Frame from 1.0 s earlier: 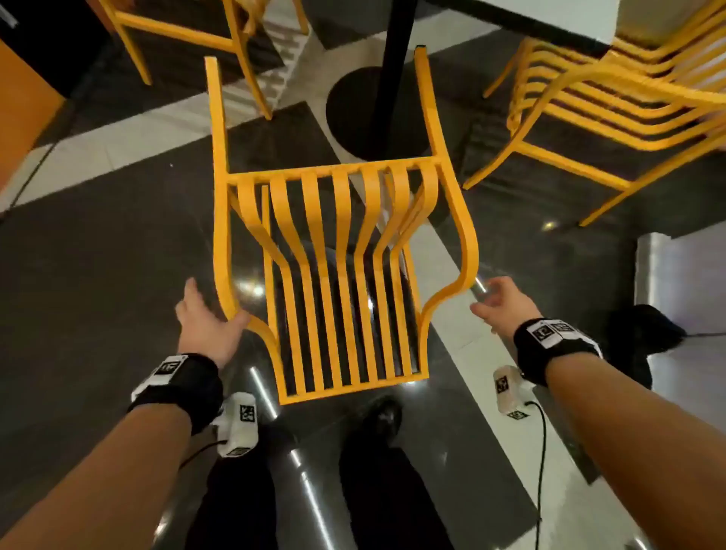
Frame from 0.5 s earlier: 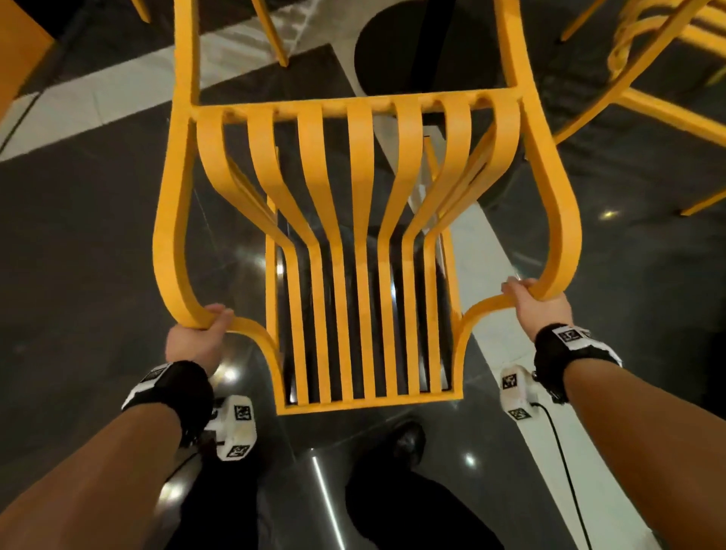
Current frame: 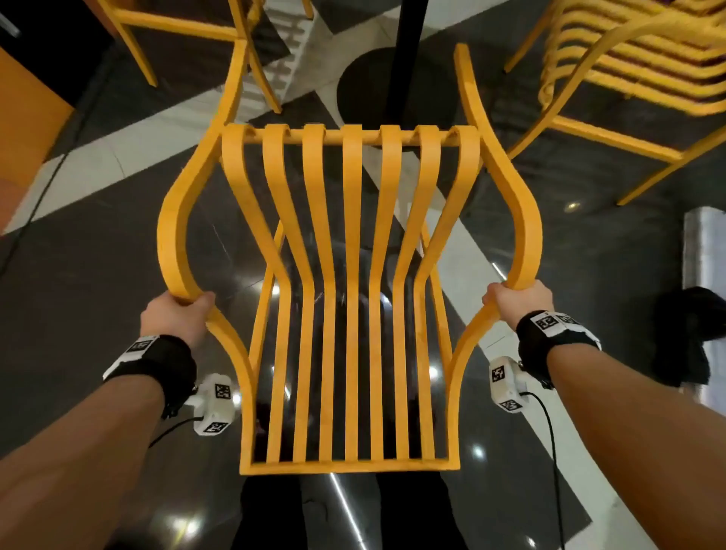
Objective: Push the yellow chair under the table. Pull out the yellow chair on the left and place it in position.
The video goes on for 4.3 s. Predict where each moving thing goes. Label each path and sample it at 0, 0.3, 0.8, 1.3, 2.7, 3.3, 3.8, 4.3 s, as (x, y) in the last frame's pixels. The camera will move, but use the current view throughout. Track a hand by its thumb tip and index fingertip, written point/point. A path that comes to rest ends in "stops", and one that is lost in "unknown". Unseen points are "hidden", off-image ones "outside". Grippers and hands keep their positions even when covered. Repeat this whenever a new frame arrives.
yellow slatted chair: (352, 272) (327, 289) (312, 266) (316, 230) (327, 93) outside outside outside
left hand: (213, 291)/(206, 304) (216, 299)/(185, 257) (257, 514)/(284, 411) (226, 450)/(305, 387) (157, 146)/(197, 158) (206, 17)/(237, 33) (216, 3)/outside unknown
right hand: (489, 291)/(490, 297) (492, 279)/(483, 290) (505, 203)/(492, 209) (431, 263)/(482, 194) (470, 219)/(460, 217) (490, 90)/(476, 94) (475, 78)/(473, 66) unknown

